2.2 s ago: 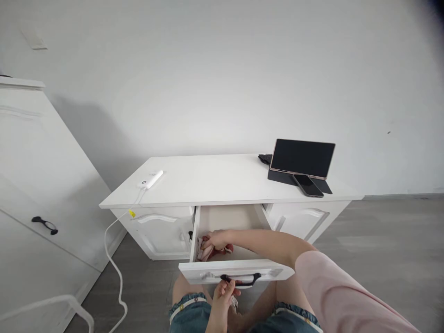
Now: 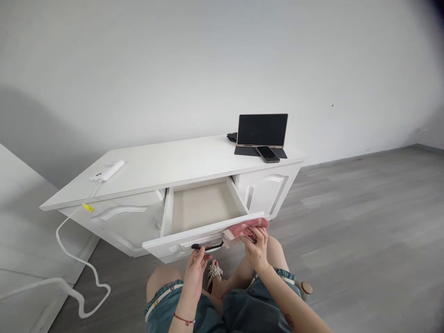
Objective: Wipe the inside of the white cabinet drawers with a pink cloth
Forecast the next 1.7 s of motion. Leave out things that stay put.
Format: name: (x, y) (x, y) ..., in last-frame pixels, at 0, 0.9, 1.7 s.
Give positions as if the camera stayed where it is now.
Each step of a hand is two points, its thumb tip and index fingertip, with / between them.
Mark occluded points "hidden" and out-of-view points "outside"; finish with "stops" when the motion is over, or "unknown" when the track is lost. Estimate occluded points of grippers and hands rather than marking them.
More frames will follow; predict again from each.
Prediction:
pink cloth: (246, 228) (198, 259) (207, 236)
left hand: (205, 247)/(205, 249) (189, 272)/(189, 272) (189, 272)/(187, 273)
right hand: (249, 238)/(239, 237) (188, 260)/(185, 259) (208, 242)/(200, 234)

